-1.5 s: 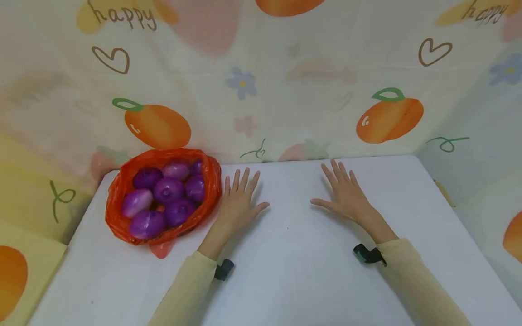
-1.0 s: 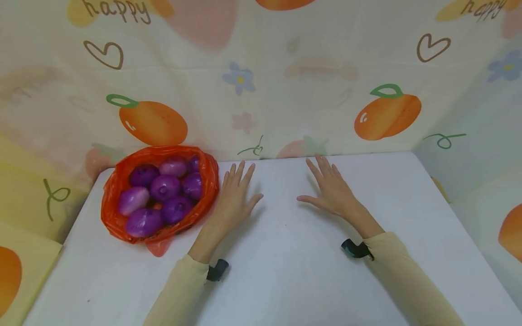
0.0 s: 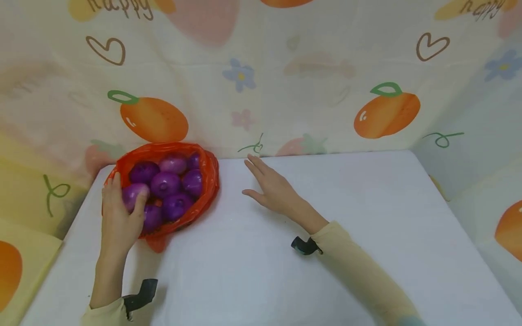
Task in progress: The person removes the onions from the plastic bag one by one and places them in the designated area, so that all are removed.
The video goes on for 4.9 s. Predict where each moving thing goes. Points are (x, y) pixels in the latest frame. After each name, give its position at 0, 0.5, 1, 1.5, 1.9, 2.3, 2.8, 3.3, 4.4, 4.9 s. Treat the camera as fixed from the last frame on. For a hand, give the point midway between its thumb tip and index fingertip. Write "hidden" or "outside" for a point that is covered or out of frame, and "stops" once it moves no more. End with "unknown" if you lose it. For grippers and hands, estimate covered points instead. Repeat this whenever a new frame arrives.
purple onion: (193, 183) (193, 183) (193, 183) (190, 183) (188, 183) (185, 178) (190, 167) (224, 154) (242, 162) (246, 165)
left hand: (131, 181) (102, 197) (103, 204) (107, 206) stops
right hand: (241, 175) (197, 179) (184, 185) (188, 184) (190, 182) (183, 179) (186, 166) (219, 153) (229, 156) (176, 191)

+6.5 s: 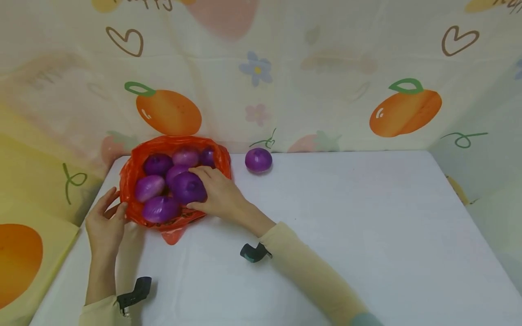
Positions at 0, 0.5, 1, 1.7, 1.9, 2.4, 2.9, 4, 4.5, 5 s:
dark purple onion: (189, 187) (237, 162) (270, 153) (289, 158) stops
right hand: (186, 188) (232, 162) (264, 152) (284, 157) (284, 156) (282, 153) (240, 167) (160, 206) stops

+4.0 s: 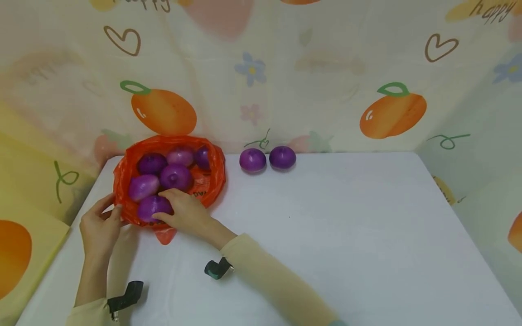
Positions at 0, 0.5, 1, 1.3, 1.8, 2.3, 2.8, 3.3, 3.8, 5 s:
purple onion: (155, 209) (153, 209) (155, 208) (158, 205) (175, 198) (215, 174) (257, 153) (286, 146) (312, 149) (316, 155)
right hand: (154, 205) (151, 206) (152, 205) (155, 201) (171, 197) (210, 173) (249, 153) (280, 145) (305, 148) (280, 141)

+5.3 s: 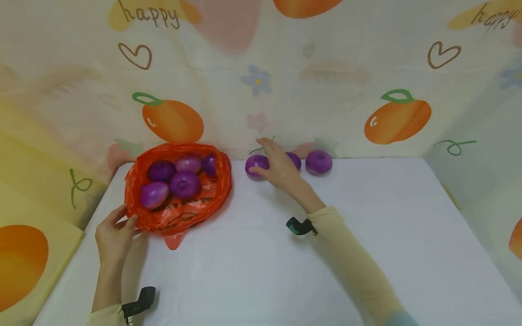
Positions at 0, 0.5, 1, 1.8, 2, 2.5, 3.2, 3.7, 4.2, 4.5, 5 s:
purple onion: (184, 185) (184, 185) (183, 185) (184, 189) (187, 188) (197, 183) (238, 169) (280, 157) (316, 148) (337, 145) (348, 158)
right hand: (249, 155) (185, 180) (177, 185) (178, 189) (181, 186) (191, 184) (233, 169) (273, 156) (311, 148) (331, 145) (344, 157)

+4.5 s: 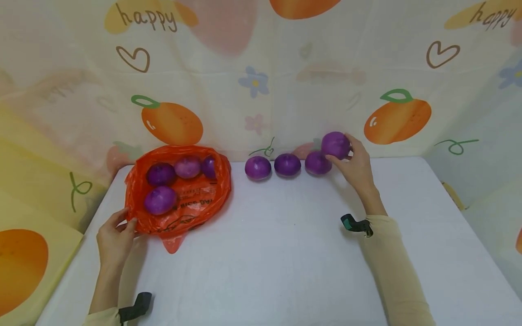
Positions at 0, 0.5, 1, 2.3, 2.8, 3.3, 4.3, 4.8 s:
purple onion: (336, 146) (348, 158) stops
light purple onion: (161, 200) (161, 200) (161, 200) (161, 200) (161, 200) (159, 201) (178, 192) (189, 198)
right hand: (330, 146) (344, 158) (348, 157) (216, 175) (177, 191) (153, 198) (175, 192) (185, 199)

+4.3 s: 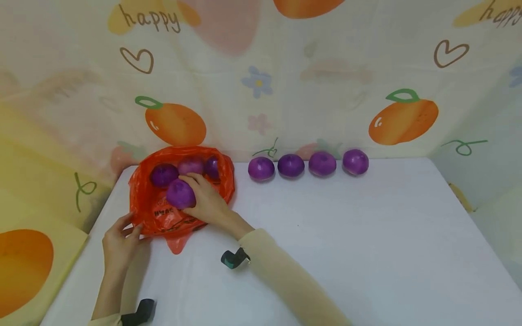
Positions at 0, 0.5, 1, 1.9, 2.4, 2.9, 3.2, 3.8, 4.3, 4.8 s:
light purple onion: (181, 193) (192, 199) (233, 190) (260, 193) stops
dark purple onion: (212, 168) (212, 168) (212, 168) (212, 168) (212, 168) (212, 168) (212, 168) hidden hidden (195, 191)
right hand: (178, 192) (188, 200) (228, 191) (255, 194) (255, 196) (238, 182) (209, 185) (200, 166) (205, 170) (188, 189)

